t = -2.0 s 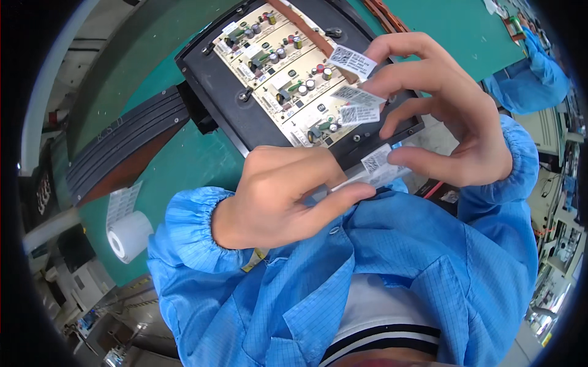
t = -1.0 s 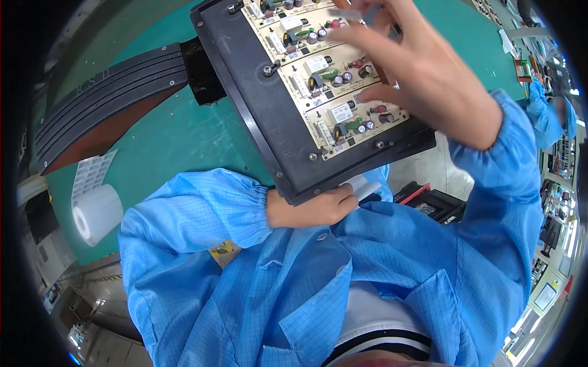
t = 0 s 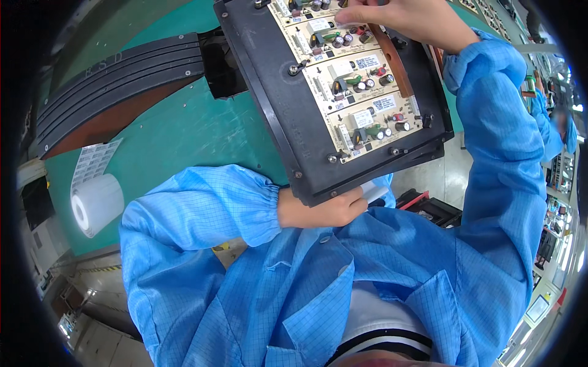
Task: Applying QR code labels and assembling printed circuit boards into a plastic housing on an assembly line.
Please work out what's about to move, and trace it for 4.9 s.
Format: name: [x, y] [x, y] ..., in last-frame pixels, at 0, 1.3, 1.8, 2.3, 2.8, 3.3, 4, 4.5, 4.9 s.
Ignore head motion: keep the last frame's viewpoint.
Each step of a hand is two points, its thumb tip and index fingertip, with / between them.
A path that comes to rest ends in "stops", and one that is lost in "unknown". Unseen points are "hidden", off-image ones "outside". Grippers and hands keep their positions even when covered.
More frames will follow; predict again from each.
brown clamping strip: [390, 55] [390, 55] [398, 66] [407, 56] [444, 67] hidden hidden hidden hidden
QR code label: [344, 21] [362, 36] [362, 36] [362, 36] [362, 36] hidden hidden hidden hidden
left hand: [344, 204]/[351, 196] [346, 204]/[351, 197] [359, 202]/[379, 182] [357, 195]/[371, 177] [352, 199]/[371, 182] [351, 203]/[368, 187] [357, 202]/[360, 192] [335, 202]/[340, 193] [352, 211]/[358, 203]
right hand: [340, 17]/outside outside [396, 29]/[393, 23] [401, 32]/[401, 23] [418, 11]/outside [314, 22]/outside [352, 136]/[337, 79] [365, 204]/[340, 191] [428, 168]/[436, 143]

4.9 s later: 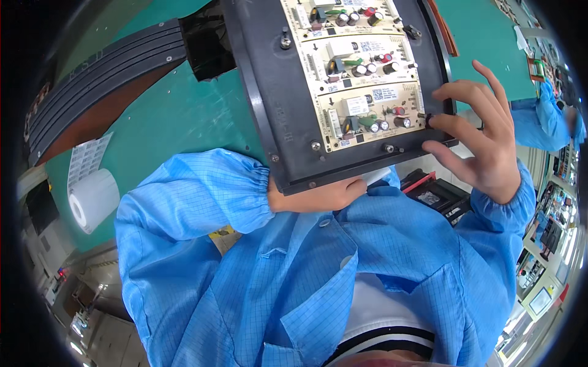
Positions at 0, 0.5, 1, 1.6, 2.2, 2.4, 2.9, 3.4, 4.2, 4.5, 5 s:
white label backing sheet: [375, 176] [373, 174] [376, 173] [380, 172] [389, 167] [385, 187] [281, 245] [181, 201] [164, 205] [167, 210] [235, 255]
cream circuit board panel: [354, 44] [354, 44] [341, 27] outside outside outside outside outside outside outside hidden
black carrier tray: hidden hidden hidden hidden hidden hidden hidden hidden [48, 88] [51, 78] [95, 52]
cream circuit board panel: hidden hidden hidden hidden hidden hidden hidden hidden [48, 88] [50, 85] [59, 63]
left hand: [354, 192]/[360, 184] [352, 192]/[353, 186] [352, 190]/[368, 177] [369, 179]/[384, 156] [358, 181]/[367, 172] [366, 203]/[365, 190] [218, 296]/[206, 272] unknown
right hand: [435, 148]/[444, 122] [439, 65]/[417, 34] [359, 71]/[343, 47] outside outside [392, 167]/[371, 101] [302, 255]/[300, 246] [195, 205]/[194, 198] [177, 210]/[183, 195] [182, 216]/[187, 202] [242, 270]/[237, 264]

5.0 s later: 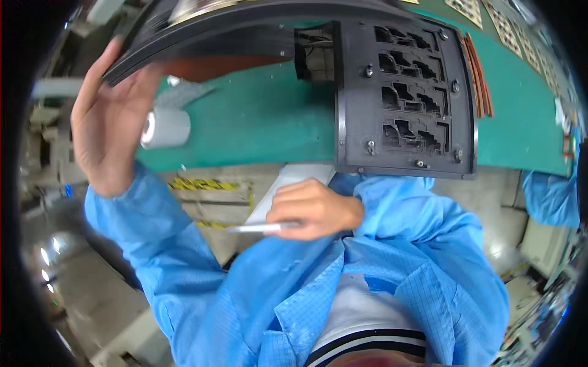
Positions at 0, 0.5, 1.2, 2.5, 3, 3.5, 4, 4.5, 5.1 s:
white label backing sheet: [274, 216] [362, 210] [442, 171] [432, 181] [393, 217] [405, 207] stops
black carrier tray: [248, 18] [400, 89] [396, 78] stops
cream circuit board panel: [216, 6] [403, 86] [405, 76] stops
QR code label: hidden hidden hidden [421, 163] [424, 118] stops
QR code label: hidden hidden hidden [431, 125] [427, 87] [421, 82] [415, 77] stops
QR code label: hidden hidden hidden [444, 97] [428, 59] [423, 55] [418, 51] [413, 47] [413, 45]
QR code label: hidden hidden [426, 152] [475, 87] hidden hidden hidden hidden hidden
left hand: [100, 61]/[134, 39] [333, 153]/[316, 130] [402, 163]/[412, 140] [406, 178]/[388, 162] [382, 244]/[368, 229] [388, 223]/[381, 212] [389, 221]/[385, 210] stops
right hand: [273, 231]/[273, 223] [375, 231]/[385, 218] [441, 173]/[448, 137] [456, 144]/[490, 75] [435, 118]/[421, 65] [421, 102]/[404, 51] [424, 76]/[411, 33] [416, 45]/[416, 2] [419, 28]/outside

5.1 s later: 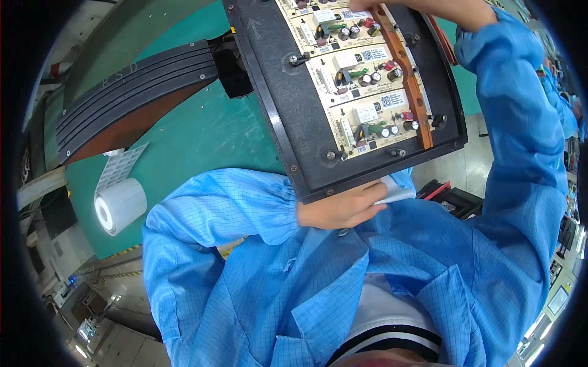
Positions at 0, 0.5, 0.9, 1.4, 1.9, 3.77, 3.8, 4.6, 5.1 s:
brown clamping strip: [404, 66] [404, 66] [404, 66] [400, 63] [433, 52] hidden hidden hidden hidden
right hand: outside outside outside [385, 5]/[374, 1] outside [341, 82]/[319, 42] [345, 90]/[321, 43] [411, 36]/outside [448, 120]/[438, 32]

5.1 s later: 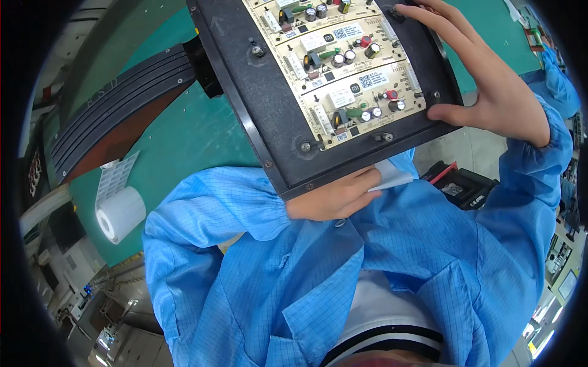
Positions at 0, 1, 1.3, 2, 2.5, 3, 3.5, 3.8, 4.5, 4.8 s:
white label backing sheet: [391, 175] [398, 181] [396, 179] [400, 163] [403, 159] [402, 167] [402, 164] [399, 165] [398, 163] [394, 159]
cream circuit board panel: [331, 39] [329, 36] [328, 36] outside outside outside stops
left hand: [379, 196]/[367, 188] [380, 199]/[373, 186] [378, 199]/[371, 188] [379, 187]/[383, 170] [377, 180]/[393, 162] [391, 180]/[389, 166] [388, 178]/[382, 166] [386, 180]/[381, 168] [386, 180]/[381, 168] [382, 175]/[374, 164]
right hand: [435, 96]/outside [368, 161]/[346, 112] [360, 153]/[349, 112] outside outside outside outside [464, 9]/[463, 1] [463, 12]/[465, 7] [454, 8]/[456, 5]

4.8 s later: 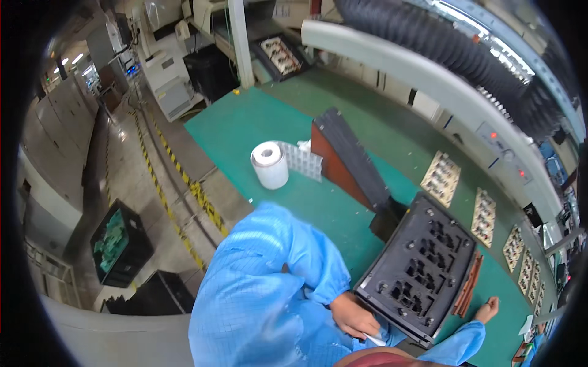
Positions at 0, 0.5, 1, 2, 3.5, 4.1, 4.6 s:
white label backing sheet: [375, 340] [372, 329] [357, 331] [290, 238] [297, 231] [307, 313] [400, 328]
black carrier tray with circuit boards: [279, 56] [279, 56] [279, 56] [285, 54] [296, 72] [445, 229] [441, 268]
left hand: [360, 340]/[363, 333] [358, 337]/[361, 331] [333, 340]/[324, 333] [264, 73]/[264, 74] [281, 54]/[284, 54] [406, 225]/[403, 205] [426, 286]/[421, 261]
right hand: [486, 309]/[489, 308] [489, 297]/[491, 295] [357, 350]/[379, 317] [294, 252]/[307, 258] [294, 239]/[305, 239] [320, 332]/[322, 327] [391, 347]/[408, 331]

